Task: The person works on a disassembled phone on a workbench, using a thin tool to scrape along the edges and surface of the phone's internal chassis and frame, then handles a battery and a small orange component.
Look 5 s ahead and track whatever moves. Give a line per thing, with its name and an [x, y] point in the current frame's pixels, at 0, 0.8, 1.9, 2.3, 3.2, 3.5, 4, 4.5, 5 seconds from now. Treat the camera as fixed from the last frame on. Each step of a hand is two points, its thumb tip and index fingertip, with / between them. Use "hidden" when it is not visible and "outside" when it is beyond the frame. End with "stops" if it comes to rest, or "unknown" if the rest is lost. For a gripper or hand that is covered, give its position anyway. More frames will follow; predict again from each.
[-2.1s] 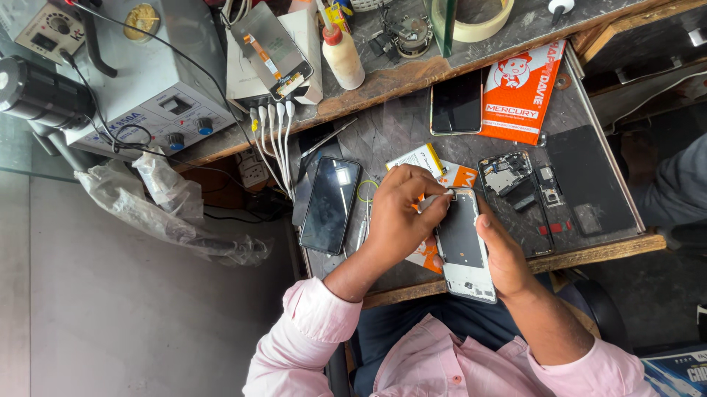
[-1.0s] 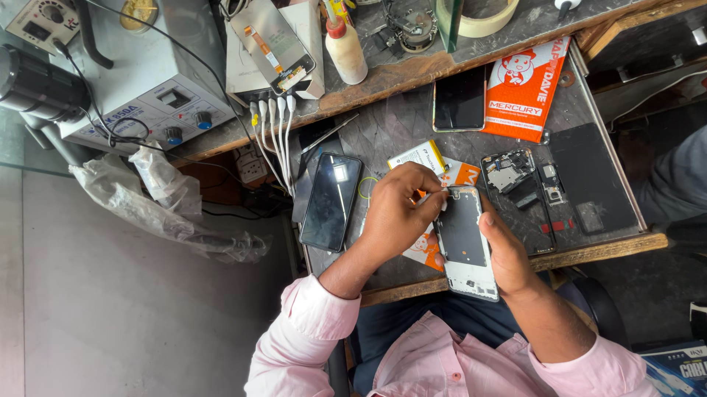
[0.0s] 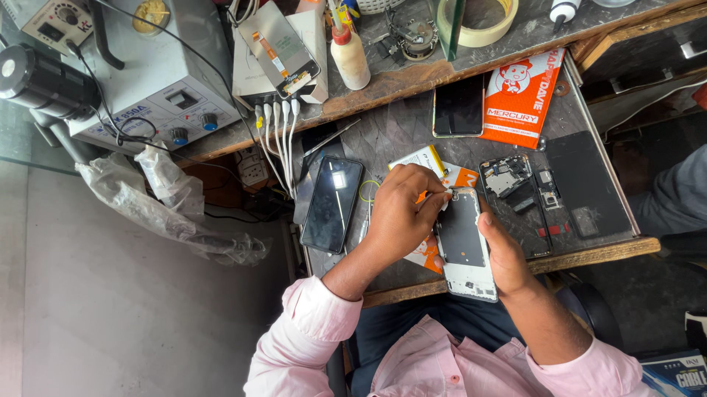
phone chassis with black and silver plate: [466, 244] [464, 248] [471, 243] [472, 244] [479, 312] [484, 388] [477, 265] [477, 261] [477, 258]
metal tweezers: hidden [363, 237] [363, 237] [363, 237] [363, 237] [363, 237] [363, 237] [389, 228] [414, 284]
crumpled white tissue: [445, 203] [456, 205] [444, 205] [445, 202] [376, 142] stops
left hand: [444, 196]/[438, 193] [456, 198]/[448, 197] [447, 195]/[438, 194] [444, 195]/[436, 193] [381, 151]/[369, 163] [378, 153]/[367, 166] [389, 195]/[368, 194] [377, 228]/[368, 230] [402, 251]/[410, 214]
right hand: [490, 210]/[445, 201] [482, 215]/[446, 195] [497, 209]/[450, 203] [501, 211]/[453, 199] [532, 303]/[475, 292] [541, 395]/[480, 372] [522, 246]/[461, 218] [520, 231]/[455, 215] [521, 228]/[457, 216]

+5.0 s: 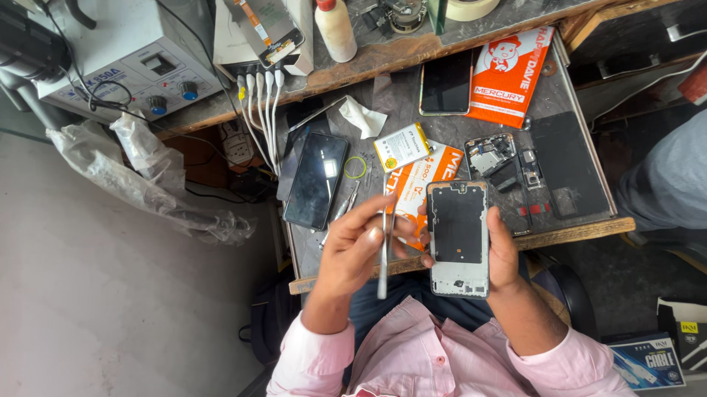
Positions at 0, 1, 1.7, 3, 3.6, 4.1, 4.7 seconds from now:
metal tweezers: [384, 249] [409, 236] stops
left hand: [383, 230]/[392, 194] [428, 226]/[426, 218] [429, 228]/[428, 220] [432, 228]/[431, 222] [438, 227]/[437, 220] stops
right hand: [501, 208]/[439, 197] [495, 214]/[431, 215] stops

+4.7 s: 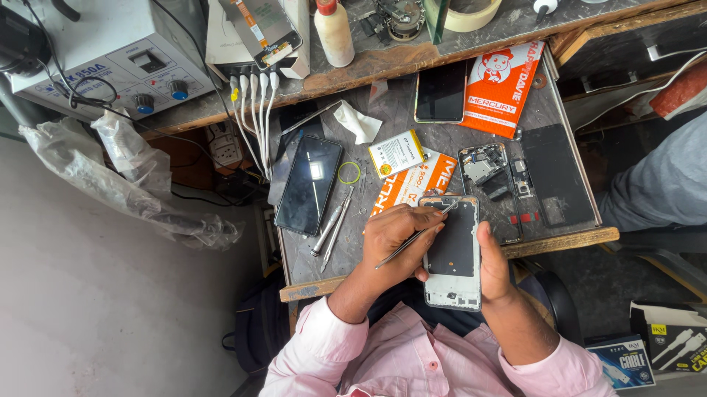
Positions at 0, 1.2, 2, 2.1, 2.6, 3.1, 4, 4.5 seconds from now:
phone chassis with black and silver plate: [452, 253] [452, 249] [447, 241] [448, 239] [444, 242] [451, 229] [414, 178] [424, 190]
metal tweezers: [412, 237] [426, 257] [457, 295] [452, 301] [447, 287] [384, 205] [375, 188] [389, 201]
left hand: [436, 230]/[435, 222] [448, 253]/[449, 246] [463, 292]/[469, 253] [458, 297]/[466, 258] [461, 265]/[464, 238] [417, 184]/[419, 173] [397, 189]/[394, 170] [407, 203]/[404, 185]
right hand: [493, 222]/[429, 215] [493, 216]/[430, 212] [509, 218]/[426, 214] [511, 217]/[427, 213] [498, 226]/[428, 218] [496, 193]/[435, 179] [447, 159]/[425, 171] [467, 159]/[439, 156]

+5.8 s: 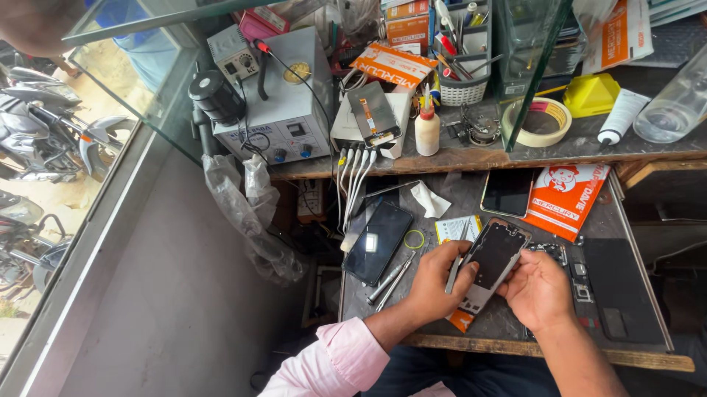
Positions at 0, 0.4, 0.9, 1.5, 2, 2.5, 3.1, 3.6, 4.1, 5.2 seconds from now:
phone chassis with black and silver plate: [487, 265] [486, 265] [488, 263] [491, 261] [490, 261] [490, 259] [486, 256] [486, 248] [483, 250] [484, 258]
metal tweezers: [457, 261] [455, 261] [457, 260] [458, 258] [456, 264] [460, 257] [455, 244] [456, 239] [451, 242] [452, 250]
left hand: [472, 265]/[470, 250] [472, 264]/[470, 249] [474, 265]/[471, 249] [478, 260]/[474, 247] [478, 259]/[476, 248] [478, 259]/[477, 246] [471, 247]/[470, 238] [471, 240]/[467, 229] [469, 246]/[467, 235] [470, 254]/[469, 243]

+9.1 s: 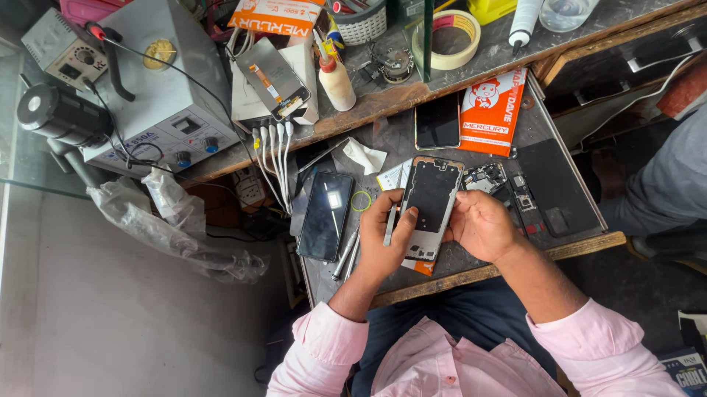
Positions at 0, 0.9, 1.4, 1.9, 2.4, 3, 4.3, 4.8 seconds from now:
right hand: [462, 191]/[427, 199] [462, 197]/[429, 202] [461, 187]/[425, 198] [458, 191]/[425, 202] [461, 188]/[423, 194] [460, 189]/[424, 201] [458, 191]/[458, 199] [460, 194]/[461, 193]

